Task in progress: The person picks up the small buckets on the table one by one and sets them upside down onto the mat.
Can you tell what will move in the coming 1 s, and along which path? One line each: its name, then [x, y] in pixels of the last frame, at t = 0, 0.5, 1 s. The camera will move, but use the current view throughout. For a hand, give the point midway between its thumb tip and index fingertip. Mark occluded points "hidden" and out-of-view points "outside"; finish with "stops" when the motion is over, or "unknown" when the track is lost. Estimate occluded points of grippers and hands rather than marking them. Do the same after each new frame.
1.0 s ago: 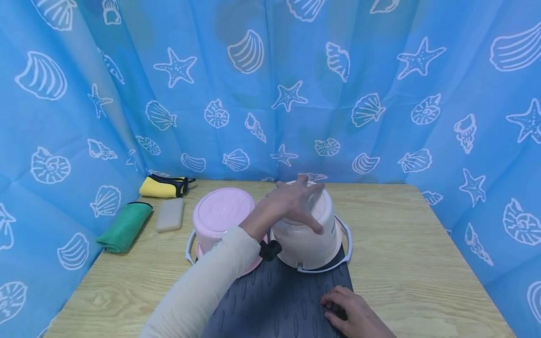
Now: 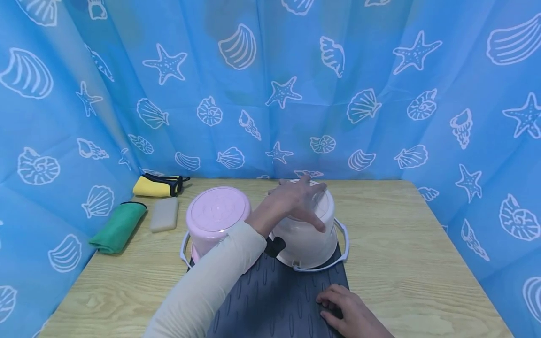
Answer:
left hand: [327, 205] [329, 205] [297, 198]
right hand: [320, 303] [320, 303] [335, 280]

